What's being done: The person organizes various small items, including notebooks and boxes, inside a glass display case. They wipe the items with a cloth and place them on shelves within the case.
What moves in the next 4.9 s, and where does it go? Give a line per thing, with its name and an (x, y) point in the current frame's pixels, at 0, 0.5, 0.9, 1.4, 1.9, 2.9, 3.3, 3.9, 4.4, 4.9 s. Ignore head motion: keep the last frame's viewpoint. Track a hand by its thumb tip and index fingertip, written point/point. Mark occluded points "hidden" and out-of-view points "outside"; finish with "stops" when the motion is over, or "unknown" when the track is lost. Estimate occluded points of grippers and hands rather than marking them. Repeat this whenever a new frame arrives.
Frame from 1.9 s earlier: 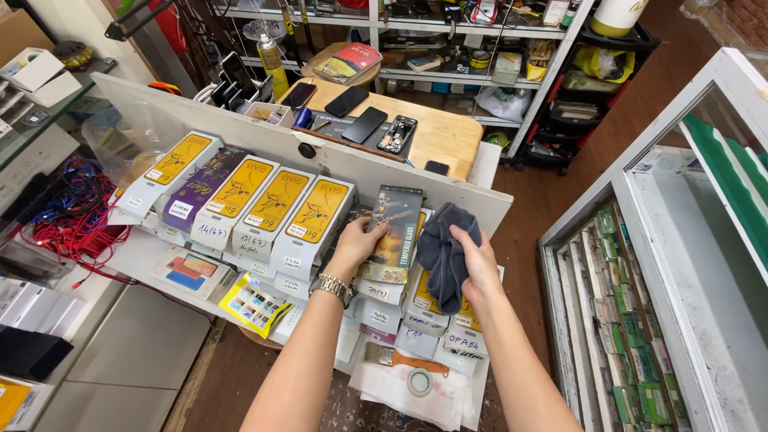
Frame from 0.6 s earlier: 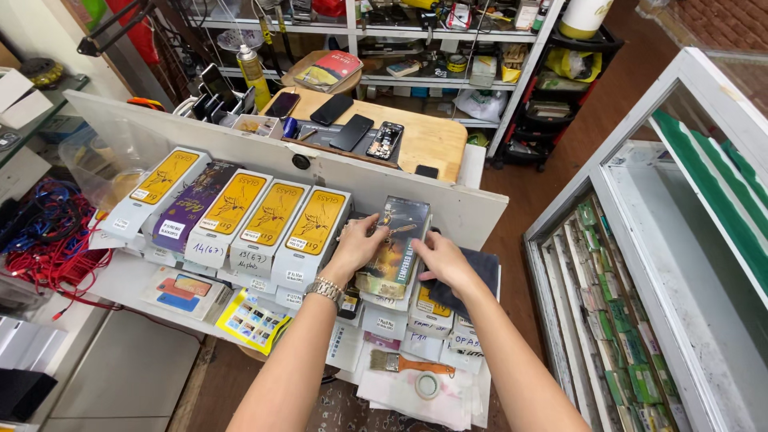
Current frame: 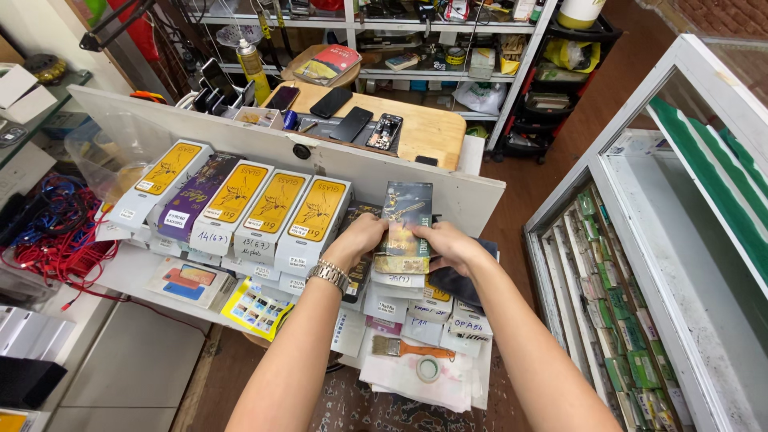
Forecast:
dark tempered glass box: (404, 230) (418, 194) (397, 235) (397, 225) (449, 243) outside outside outside outside outside
left hand: (385, 226)/(389, 238) (396, 192)/(394, 207) (380, 227)/(384, 230) (380, 214)/(381, 226) (427, 247)/(426, 235) outside outside outside outside outside
right hand: (411, 230)/(408, 241) (431, 197)/(422, 204) (404, 239)/(401, 239) (408, 221)/(406, 233) (462, 246)/(449, 244) outside outside outside outside outside

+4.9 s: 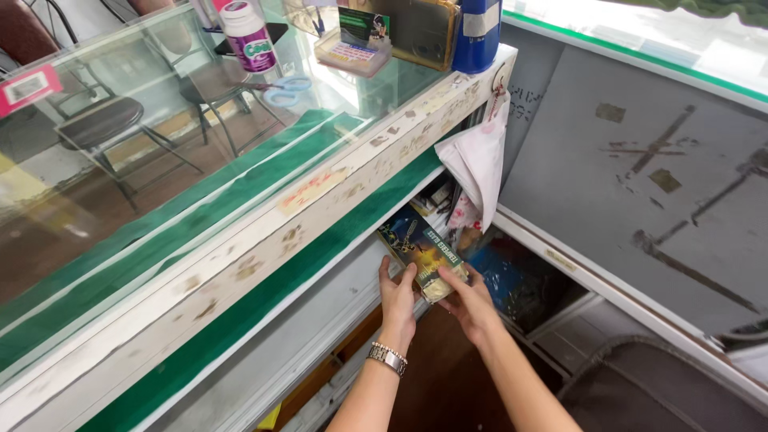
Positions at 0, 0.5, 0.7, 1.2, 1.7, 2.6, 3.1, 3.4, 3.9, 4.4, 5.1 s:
dark tempered glass box: (422, 252) (437, 180) (438, 171) (434, 168) (428, 161) (437, 183) (437, 183) (437, 183) (437, 183) (437, 183) hidden
left hand: (413, 264)/(389, 255) (412, 185)/(410, 184) (413, 179)/(410, 180) (412, 170)/(406, 172) (407, 167)/(408, 168) (436, 207)/(441, 202) (437, 227)/(439, 223) (410, 251)/(412, 245) (322, 400)/(325, 380) outside unknown
right hand: (445, 269)/(458, 263) (440, 179)/(441, 177) (440, 181)/(443, 175) (439, 171)/(437, 166) (430, 165)/(424, 165) (456, 192)/(453, 190) (458, 221)/(458, 215) (432, 240)/(431, 232) (361, 373)/(357, 351) outside unknown

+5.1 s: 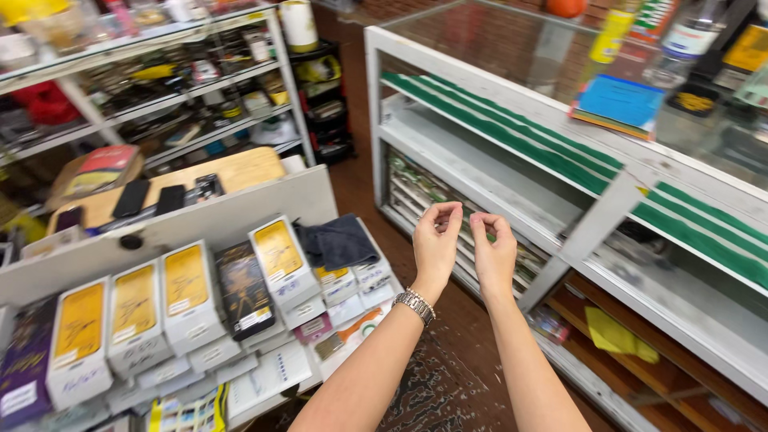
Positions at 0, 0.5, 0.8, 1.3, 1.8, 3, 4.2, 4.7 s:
dark gray cloth: (338, 242) (338, 242) (338, 242) (338, 242) (338, 242) (298, 198) (295, 215) (325, 194)
yellow and white box with handwritten 7P label: (282, 259) (282, 259) (282, 259) (283, 255) (285, 245) (306, 248) (274, 231) (290, 234)
left hand: (461, 209)/(460, 206) (367, 206)/(366, 204) (286, 235)/(289, 231) (243, 268)/(257, 267) (264, 248)/(262, 259) (294, 249)/(293, 254) (279, 234)/(292, 232) (275, 236)/(290, 232)
right hand: (476, 218)/(475, 218) (387, 204)/(386, 207) (350, 216)/(351, 231) (298, 258)/(307, 264) (299, 243)/(301, 249) (313, 207)/(321, 192) (301, 233)/(310, 213) (325, 202)/(334, 192)

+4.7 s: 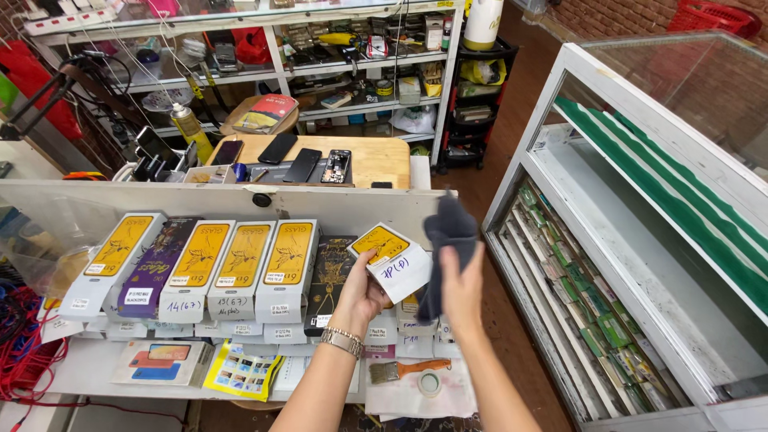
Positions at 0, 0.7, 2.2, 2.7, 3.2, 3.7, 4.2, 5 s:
dark gray cloth: (448, 246) (429, 272) (429, 282) stops
yellow and white box with handwritten 7P label: (390, 258) (380, 266) outside outside outside outside outside outside
left hand: (375, 250)/(390, 250) (366, 260)/(385, 266) outside outside outside outside outside outside
right hand: (442, 248)/(456, 237) (429, 256)/(437, 254) outside outside outside outside outside outside

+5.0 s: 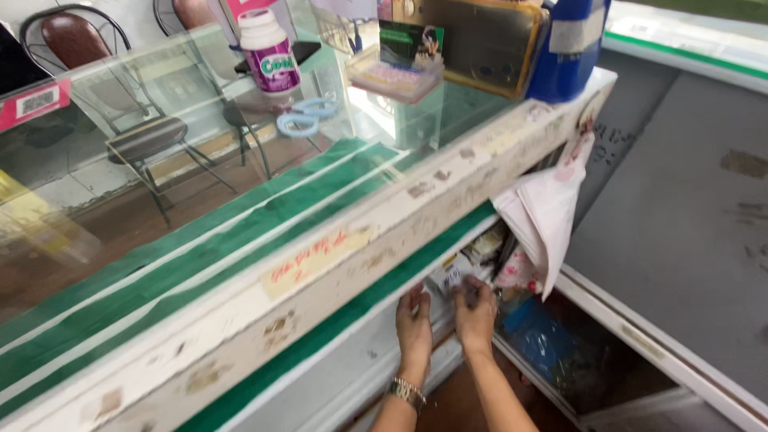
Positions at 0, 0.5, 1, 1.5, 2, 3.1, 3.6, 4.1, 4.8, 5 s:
left hand: (423, 295)/(416, 284) (444, 322)/(445, 309) (411, 393)/(419, 368) outside unknown
right hand: (455, 288)/(467, 278) (457, 323)/(473, 304) (435, 386)/(452, 341) outside unknown

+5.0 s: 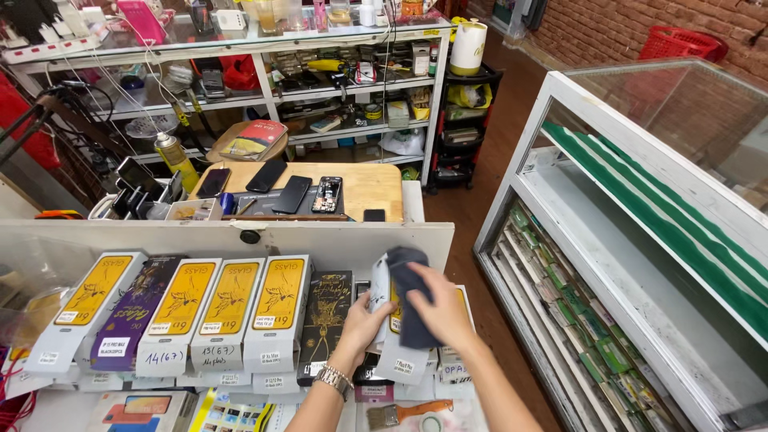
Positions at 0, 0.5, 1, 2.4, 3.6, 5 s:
dark gray cloth: (415, 294) (424, 322) hidden hidden hidden hidden
yellow and white box with printed label: (396, 318) (370, 303) (437, 316) outside outside outside
left hand: (394, 300)/(386, 290) (354, 289)/(371, 292) (423, 304)/(416, 297) outside outside outside
right hand: (420, 291)/(416, 265) (421, 272)/(418, 269) (472, 302)/(446, 304) outside unknown

